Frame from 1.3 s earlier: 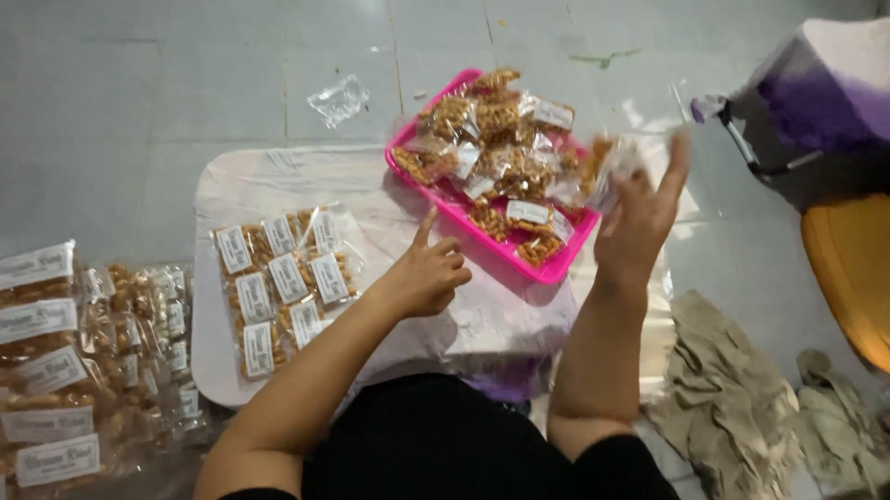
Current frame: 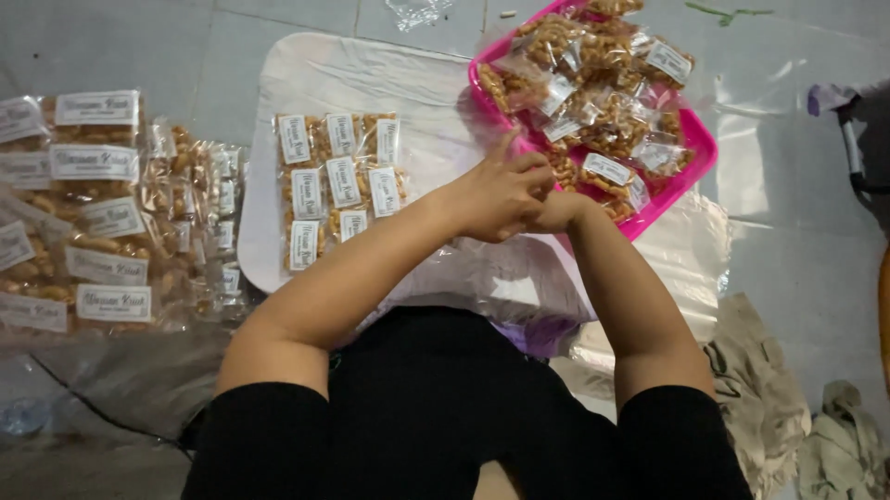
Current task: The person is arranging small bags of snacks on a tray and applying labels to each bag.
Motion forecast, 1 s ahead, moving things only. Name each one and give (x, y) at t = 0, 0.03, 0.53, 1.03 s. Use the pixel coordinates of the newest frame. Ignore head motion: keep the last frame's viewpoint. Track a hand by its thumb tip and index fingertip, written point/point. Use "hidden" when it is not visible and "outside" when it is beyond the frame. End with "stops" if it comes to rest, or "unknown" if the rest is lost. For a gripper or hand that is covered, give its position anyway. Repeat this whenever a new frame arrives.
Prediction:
left hand: (519, 222)/(525, 214) (519, 221)/(524, 215) (524, 211)/(526, 210) (416, 208)/(424, 169)
right hand: (505, 211)/(489, 207) (503, 211)/(486, 206) (471, 204)/(450, 212) (428, 239)/(416, 237)

